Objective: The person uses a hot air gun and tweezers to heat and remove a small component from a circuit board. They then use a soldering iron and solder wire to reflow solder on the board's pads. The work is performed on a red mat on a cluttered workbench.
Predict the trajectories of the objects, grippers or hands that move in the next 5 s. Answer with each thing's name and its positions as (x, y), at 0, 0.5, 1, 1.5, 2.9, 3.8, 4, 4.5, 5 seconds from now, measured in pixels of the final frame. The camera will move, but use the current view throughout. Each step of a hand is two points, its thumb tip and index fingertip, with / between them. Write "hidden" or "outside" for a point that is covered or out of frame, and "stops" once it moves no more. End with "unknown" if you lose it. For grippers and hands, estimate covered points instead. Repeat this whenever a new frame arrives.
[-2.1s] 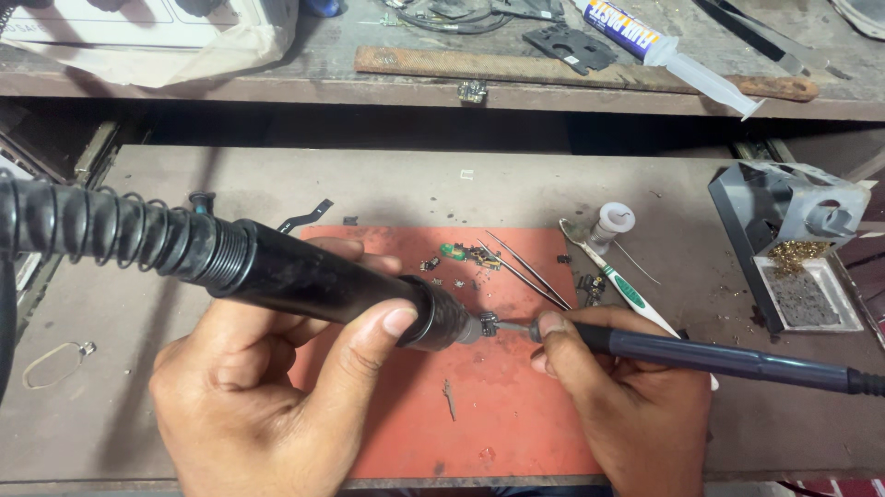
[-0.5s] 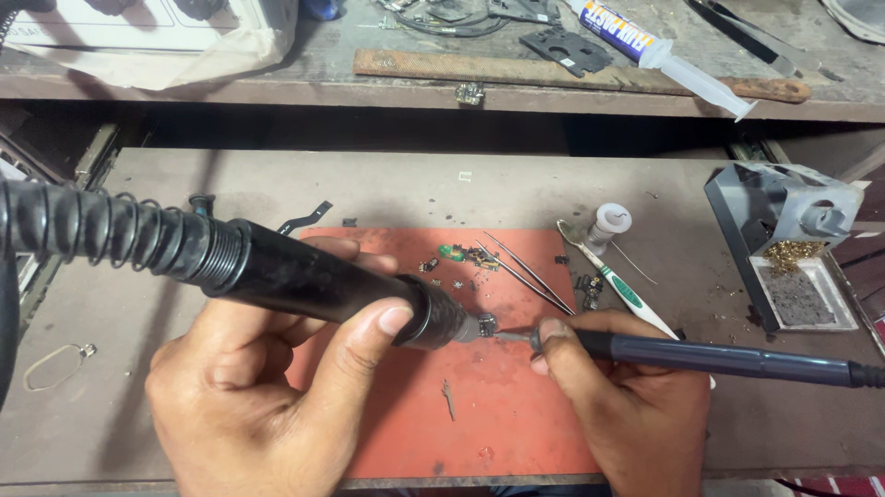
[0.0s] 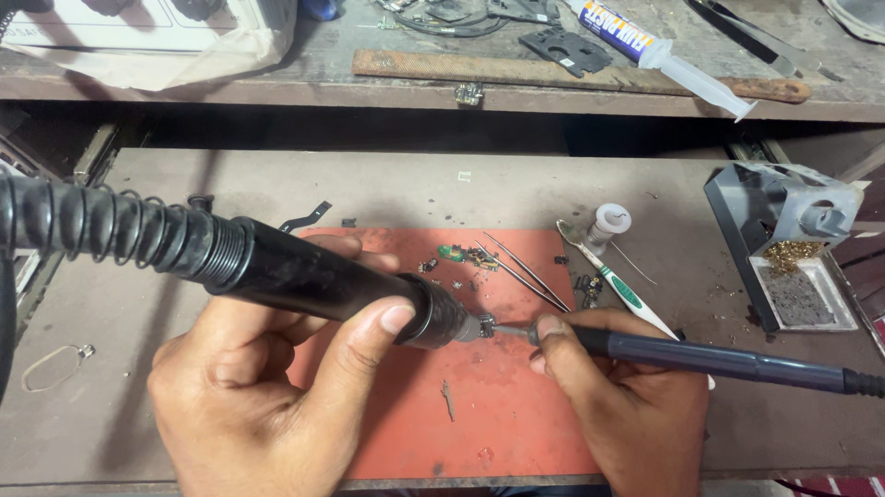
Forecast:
black hot air gun: (310, 277) (311, 276) (308, 278) (325, 259) (802, 131) (465, 188) (391, 229) (318, 305) (352, 297)
blue-handled soldering iron: (669, 353) (672, 355) (673, 355) (769, 365) outside (870, 229) stops
silver metal tweezers: (528, 275) (528, 275) (528, 275) (528, 275) hidden (556, 288) (581, 287) (652, 285) (612, 289)
left hand: (392, 299)/(350, 246) (393, 295)/(360, 257) (393, 297)/(359, 253) (417, 287)/(363, 229) outside/(838, 119) (574, 208)/(510, 134) (500, 238)/(435, 170) (400, 321)/(356, 274) (424, 317)/(372, 247)
right hand: (550, 330)/(549, 327) (555, 330)/(554, 327) (558, 330)/(556, 322) (647, 319)/(660, 301) outside (557, 299)/(559, 269) (563, 284)/(569, 268) (637, 281)/(643, 272) (583, 315)/(585, 286)

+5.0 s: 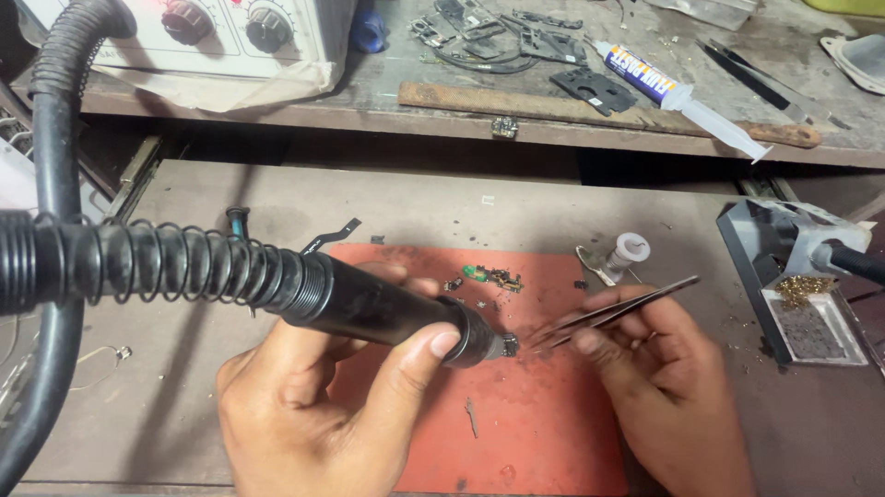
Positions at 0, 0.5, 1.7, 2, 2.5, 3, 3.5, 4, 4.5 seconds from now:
silver metal tweezers: (614, 312) (598, 321) stops
left hand: (439, 329)/(393, 262) (440, 329)/(396, 264) (438, 331)/(390, 265) (438, 330)/(390, 263) (434, 334)/(390, 272) (442, 330)/(390, 260) (438, 331)/(390, 263) (438, 335)/(401, 283) (438, 321)/(392, 254)
right hand: (586, 336)/(589, 307) (574, 345)/(580, 312) (571, 349)/(578, 315) (572, 345)/(580, 312) (573, 340)/(580, 312) (570, 349)/(577, 314) stops

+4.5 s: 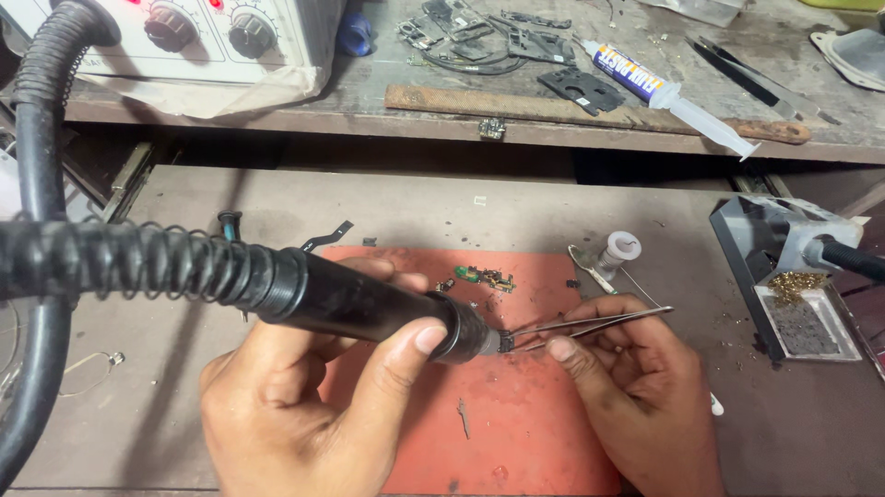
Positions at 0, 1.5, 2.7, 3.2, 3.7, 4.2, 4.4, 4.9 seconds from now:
left hand: (423, 324)/(377, 257) (425, 318)/(391, 275) (423, 317)/(393, 274) (423, 316)/(393, 274) (421, 316)/(388, 267) (421, 313)/(384, 267) (419, 313)/(389, 271) (423, 314)/(386, 264)

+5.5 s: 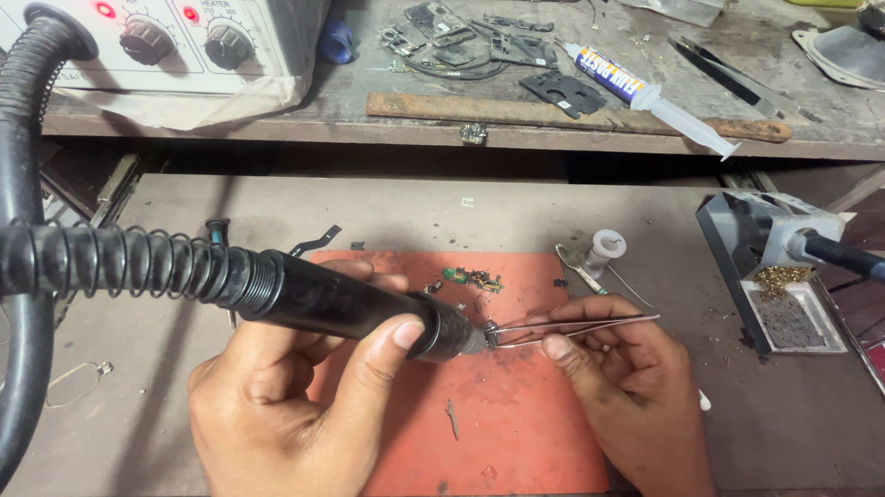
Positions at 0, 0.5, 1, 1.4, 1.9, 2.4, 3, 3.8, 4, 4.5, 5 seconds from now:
black hot air gun: (335, 302) (336, 298) (333, 296) (331, 299) (331, 300) (304, 296) (271, 288) (277, 290) (278, 289) (298, 287) (262, 309)
silver metal tweezers: (575, 327) (574, 330) (576, 327) (571, 321) (573, 321) (584, 304) (524, 265) (532, 256) (550, 254) (577, 278) (640, 286)
small dark connector component: (492, 337) (492, 337) (492, 337) (492, 337) (490, 340) (495, 311) (465, 281) (451, 313) stops
left hand: (402, 316)/(361, 263) (404, 313)/(366, 268) (404, 312)/(369, 267) (404, 312)/(362, 260) (400, 315)/(363, 262) (378, 308)/(341, 262) (350, 304)/(308, 252) (355, 308)/(316, 260) (356, 304)/(317, 255) (377, 302)/(329, 248) (355, 300)/(257, 246)
right hand: (553, 341)/(554, 316) (552, 346)/(550, 322) (553, 343)/(555, 320) (552, 339)/(554, 316) (555, 337)/(560, 313) (556, 322)/(562, 300) (499, 281)/(505, 271) (504, 265)/(510, 252) (529, 263)/(533, 252) (544, 285)/(545, 258) (608, 283)/(607, 252)

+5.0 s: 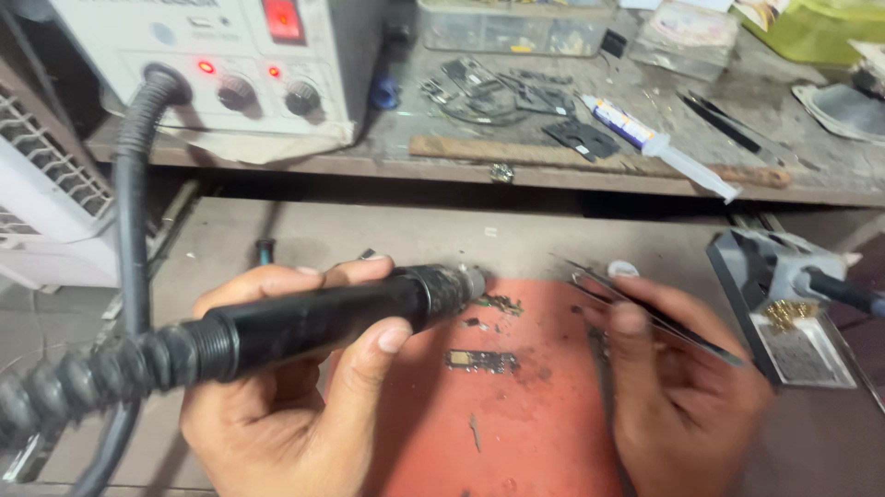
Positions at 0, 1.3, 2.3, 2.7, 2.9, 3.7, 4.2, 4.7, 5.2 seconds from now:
black hot air gun: (311, 324) (193, 191) outside outside outside outside outside hidden hidden
silver metal tweezers: (653, 315) (375, 194) outside outside outside outside (353, 2) (691, 284) (738, 339)
left hand: (391, 319)/(310, 269) (236, 315)/(178, 251) outside outside outside outside (129, 123)/outside (580, 315)/(571, 235) (709, 391)/(738, 340)
right hand: (622, 311)/(621, 282) (308, 164)/(261, 172) outside outside outside outside outside (703, 271)/(686, 263) (718, 352)/(723, 318)

